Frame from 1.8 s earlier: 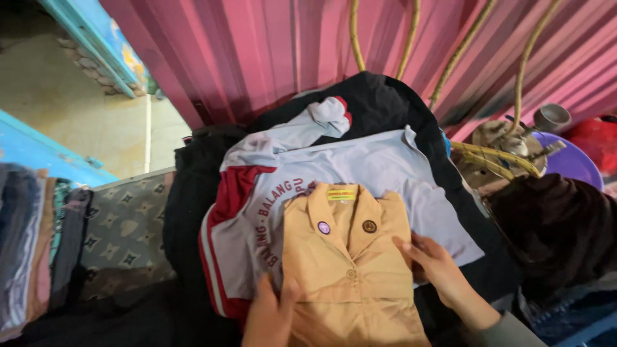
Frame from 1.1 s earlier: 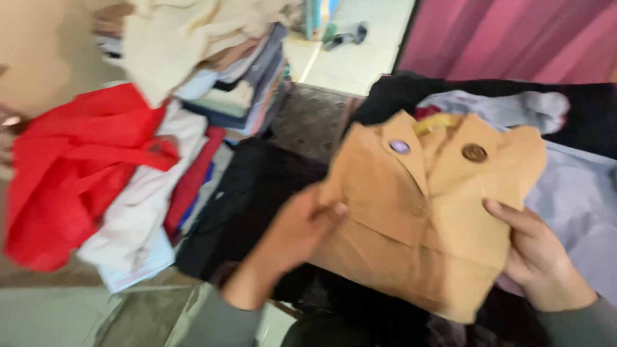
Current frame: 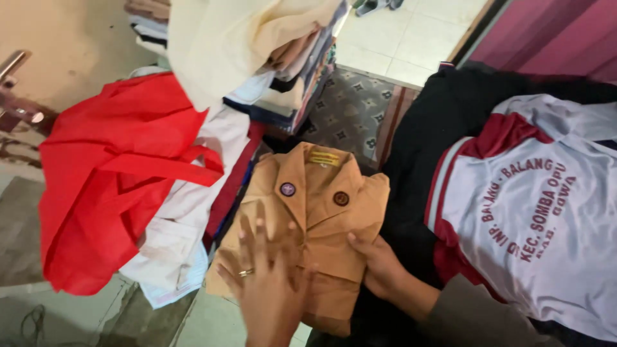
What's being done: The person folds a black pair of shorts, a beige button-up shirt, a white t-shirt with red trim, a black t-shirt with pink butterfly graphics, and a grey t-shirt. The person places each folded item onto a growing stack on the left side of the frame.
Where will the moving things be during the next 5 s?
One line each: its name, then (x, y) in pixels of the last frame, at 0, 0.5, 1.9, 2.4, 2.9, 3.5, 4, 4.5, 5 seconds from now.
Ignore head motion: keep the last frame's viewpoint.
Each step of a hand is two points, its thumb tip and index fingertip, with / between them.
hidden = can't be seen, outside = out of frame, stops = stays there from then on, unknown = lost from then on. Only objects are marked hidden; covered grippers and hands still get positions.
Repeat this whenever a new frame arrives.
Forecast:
beige button-up shirt: (304, 236) (312, 223) (308, 203) (373, 189) stops
white shirt with red trim: (545, 212) (545, 212) (545, 212) (545, 212) (588, 233) (577, 212) (611, 221) (594, 229) (578, 221)
left hand: (304, 260)/(278, 221) (322, 259)/(303, 220) (295, 233)/(294, 205) outside (422, 331)/(434, 321) (494, 242)/(474, 197) (476, 215)/(471, 205) (434, 251)/(426, 220) (441, 252)/(427, 241)
right hand: (350, 234)/(343, 223) (366, 215)/(359, 207) (362, 239)/(329, 242) outside outside outside outside outside (583, 177)/(602, 165)

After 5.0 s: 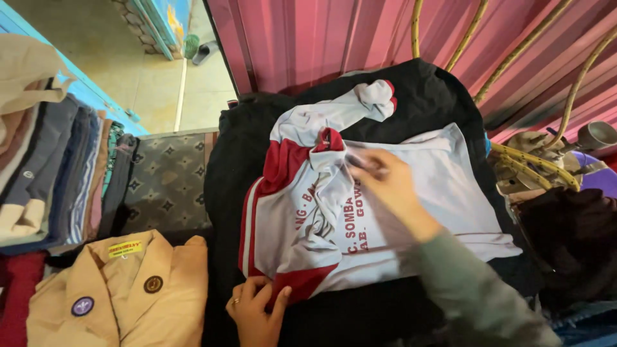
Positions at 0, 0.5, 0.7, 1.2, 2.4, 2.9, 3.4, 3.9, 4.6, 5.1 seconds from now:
white shirt with red trim: (366, 212) (373, 219) (381, 219) (372, 216) (356, 231) (365, 234) (375, 238) (370, 232) (367, 241) (356, 237)
left hand: (287, 292)/(273, 287) (287, 284)/(280, 273) (289, 291)/(292, 278) (300, 180)/(275, 151) (263, 189)/(270, 189) (253, 198)/(263, 201) (274, 219)/(277, 210) (304, 253)/(305, 233) (299, 192)/(293, 177) (276, 179)/(265, 179)
right hand: (356, 173)/(366, 156) (475, 177)/(477, 165) (489, 236)/(484, 230) (459, 157)/(445, 145) (365, 130)/(370, 140) (471, 180)/(464, 164) (495, 223)/(497, 211) (452, 243)/(448, 226) (471, 193)/(474, 197) (477, 189)/(480, 200)

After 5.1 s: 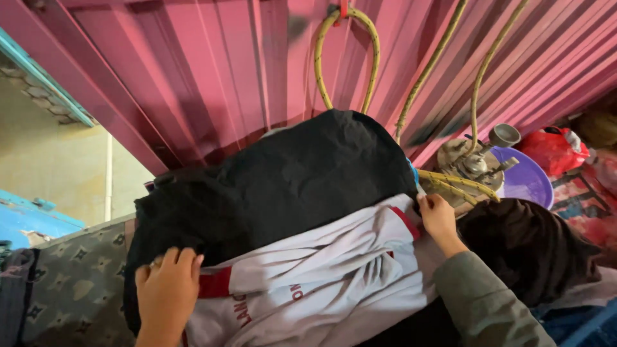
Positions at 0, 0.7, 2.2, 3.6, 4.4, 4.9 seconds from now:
white shirt with red trim: (313, 284) (323, 279) (274, 291) (258, 295) (280, 321) (284, 317)
left hand: (205, 257)/(193, 260) (352, 300)/(351, 262) (287, 336)/(286, 303) (288, 331)/(292, 289) (179, 294)/(184, 297) (195, 266)/(189, 269)
right hand: (417, 196)/(423, 204) (411, 222)/(429, 221) (335, 260)/(333, 243) (308, 233)/(298, 225) (303, 216)/(302, 210) (297, 228)/(304, 233)

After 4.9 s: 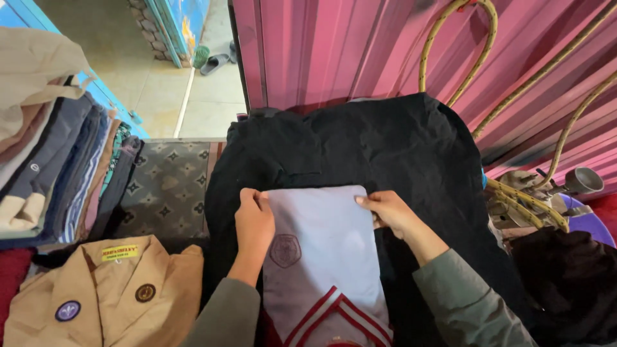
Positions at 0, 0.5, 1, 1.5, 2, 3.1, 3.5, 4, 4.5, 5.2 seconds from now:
white shirt with red trim: (323, 265) (318, 255) (318, 254) (320, 250) (316, 263) (325, 259) (322, 257) (333, 257) (201, 300) (155, 309)
left hand: (265, 192)/(259, 193) (268, 213)/(255, 211) (269, 264)/(258, 264) (273, 305)/(275, 293) (268, 320)/(247, 307) (269, 192)/(248, 179) (261, 203)/(239, 186) (298, 277)/(283, 272) outside outside
right hand: (359, 195)/(361, 203) (370, 206)/(360, 212) (377, 250)/(367, 247) (383, 287)/(377, 279) (391, 291)/(392, 268) (378, 183)/(381, 183) (393, 189)/(392, 180) (358, 206)/(354, 194) (273, 231)/(255, 185) (173, 246)/(173, 235)

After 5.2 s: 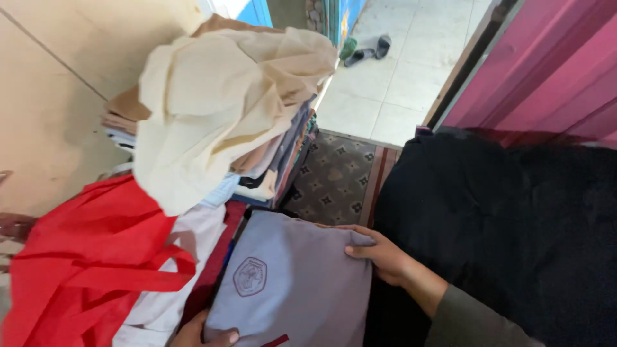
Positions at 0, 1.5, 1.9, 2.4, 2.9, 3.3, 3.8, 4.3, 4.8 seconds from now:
white shirt with red trim: (294, 289) (286, 276) (284, 290) (292, 295) (286, 299) (289, 274) stops
cream cloth bag: (222, 106) (222, 106) (222, 106) (222, 106) (222, 106) (222, 106) (226, 73) (200, 70) (215, 78)
left hand: (233, 332)/(227, 307) (259, 259)/(233, 229) outside/(261, 311) outside/(293, 324) outside/(282, 311) (326, 254)/(310, 202) (256, 149)/(232, 85) (239, 145)/(200, 87) (210, 105)/(167, 65)
right hand: (346, 248)/(338, 234) (333, 235)/(333, 224) (289, 208)/(295, 208) (270, 304)/(264, 260) (310, 296)/(305, 247) (511, 321)/(513, 281) (382, 257)/(386, 210) (254, 152)/(266, 132) (593, 341)/(554, 305)

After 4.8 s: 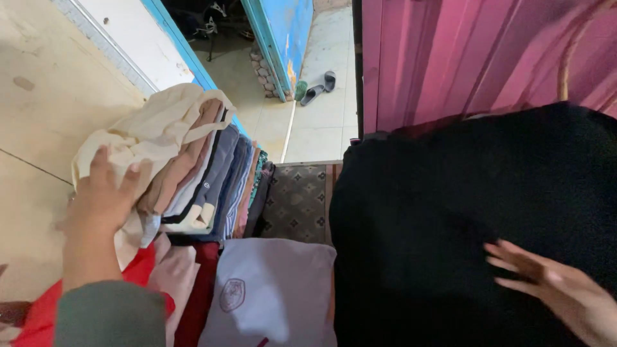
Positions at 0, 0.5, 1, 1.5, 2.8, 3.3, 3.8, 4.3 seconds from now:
left hand: (139, 166)/(101, 146) (265, 285)/(242, 237) (265, 285)/(243, 256) outside/(234, 315) outside/(238, 323) (266, 332)/(230, 304) outside outside
right hand: (536, 262)/(501, 243) (594, 326)/(590, 293) (563, 345)/(561, 311) (476, 299)/(457, 278) (265, 274)/(250, 241) (537, 268)/(552, 228) outside outside

